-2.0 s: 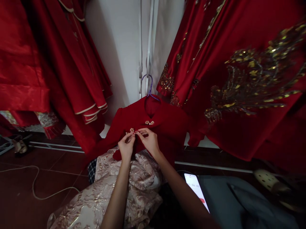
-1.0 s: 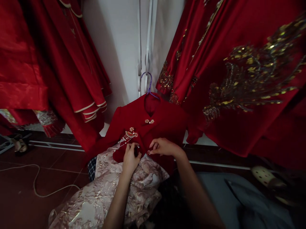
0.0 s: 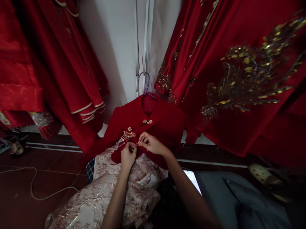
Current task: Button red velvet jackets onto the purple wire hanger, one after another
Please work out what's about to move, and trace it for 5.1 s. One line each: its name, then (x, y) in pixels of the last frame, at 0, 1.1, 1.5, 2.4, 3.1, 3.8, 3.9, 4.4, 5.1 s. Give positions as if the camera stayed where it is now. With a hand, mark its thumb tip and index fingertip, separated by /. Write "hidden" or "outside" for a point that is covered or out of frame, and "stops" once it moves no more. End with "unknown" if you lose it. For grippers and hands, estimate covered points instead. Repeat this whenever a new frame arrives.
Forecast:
left hand: (135, 147)/(135, 146) (134, 148)/(133, 144) (135, 148)/(134, 145) (135, 149)/(135, 145) (126, 147)/(121, 145) (138, 150)/(138, 147) stops
right hand: (140, 143)/(140, 141) (135, 145)/(137, 142) (137, 145)/(137, 143) (137, 145)/(138, 143) (150, 135)/(149, 134) (142, 149)/(142, 146) stops

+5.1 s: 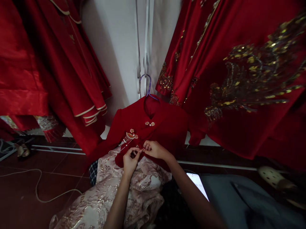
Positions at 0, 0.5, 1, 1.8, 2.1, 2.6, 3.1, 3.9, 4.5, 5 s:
red velvet jacket: (147, 130) (146, 131) (146, 131) (148, 132) (149, 132) (147, 130) (149, 129) (144, 121) (116, 142) (114, 149)
pink and gold brocade dress: (124, 190) (124, 190) (124, 190) (124, 190) (124, 190) (124, 190) (124, 190) (124, 190) (135, 175) (134, 172)
left hand: (141, 152)/(140, 150) (132, 136)/(133, 134) (134, 137)/(134, 134) (144, 129)/(146, 127) (152, 128)/(152, 125) (151, 125)/(150, 124) (150, 124)/(153, 125) (123, 113)/(124, 103) (113, 124)/(114, 127) (124, 112)/(125, 109)
right hand: (145, 152)/(144, 150) (149, 155)/(148, 153) (149, 156)/(148, 153) (152, 159)/(150, 157) (152, 159)/(151, 158) (151, 160)/(150, 158) (151, 159)/(150, 158) (148, 118)/(162, 114) (173, 115)/(179, 120) (177, 111)/(176, 112)

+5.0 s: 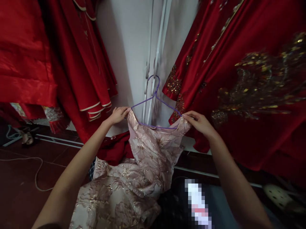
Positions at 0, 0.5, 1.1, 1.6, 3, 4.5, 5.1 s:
left hand: (129, 111)/(130, 108) (122, 126)/(120, 130) (152, 134)/(152, 134) (152, 136)/(152, 135) (121, 124)/(121, 125) (123, 114)/(124, 111) (124, 142)/(122, 138)
right hand: (184, 116)/(183, 117) (187, 131)/(187, 133) (195, 121)/(194, 120) (206, 122)/(206, 121) (186, 107)/(186, 109) (183, 110)/(183, 113) (183, 109)/(184, 113)

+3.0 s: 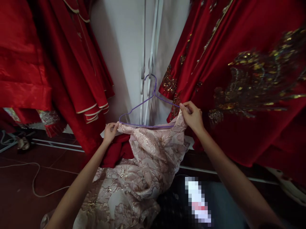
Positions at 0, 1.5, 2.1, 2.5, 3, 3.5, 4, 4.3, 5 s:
red velvet jacket: (117, 150) (117, 150) (118, 151) (114, 150) (116, 135) (125, 136) (126, 134) (125, 136) (130, 124)
left hand: (118, 125)/(119, 126) (120, 115)/(121, 112) (122, 142)/(120, 139) (114, 139)/(114, 138) (127, 100)/(124, 105) (132, 116)/(130, 115) stops
right hand: (181, 106)/(182, 108) (179, 109)/(179, 111) (179, 108)/(179, 112) (178, 108)/(178, 111) (176, 113)/(177, 117) (172, 109)/(177, 116) (151, 122)/(146, 122) (150, 124)/(148, 121) (196, 104)/(191, 100)

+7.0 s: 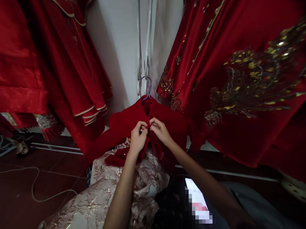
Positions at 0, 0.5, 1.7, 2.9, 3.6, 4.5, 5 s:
left hand: (144, 129)/(146, 126) (144, 132)/(140, 132) (147, 134)/(149, 133) (147, 139)/(142, 131) (135, 143)/(136, 136) (131, 141)/(130, 137) (131, 141)/(130, 138)
right hand: (151, 128)/(150, 126) (151, 134)/(150, 129) (149, 133)/(149, 128) (156, 150)/(150, 137) (138, 145)/(142, 138) (135, 138)/(136, 134) (135, 138)/(134, 135)

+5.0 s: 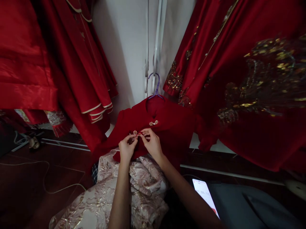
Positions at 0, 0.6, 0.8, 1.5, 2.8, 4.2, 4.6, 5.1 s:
left hand: (138, 138)/(137, 136) (134, 158)/(134, 150) (135, 155)/(137, 150) (142, 151)/(142, 150) (142, 151)/(142, 152) (144, 151)/(138, 150) (140, 155)/(141, 152) (143, 153)/(141, 152)
right hand: (143, 136)/(142, 133) (156, 156)/(156, 151) (154, 157)/(156, 154) (157, 151)/(159, 148) (144, 148)/(143, 146) (154, 140)/(153, 139) (154, 140)/(152, 140) (148, 150)/(145, 148)

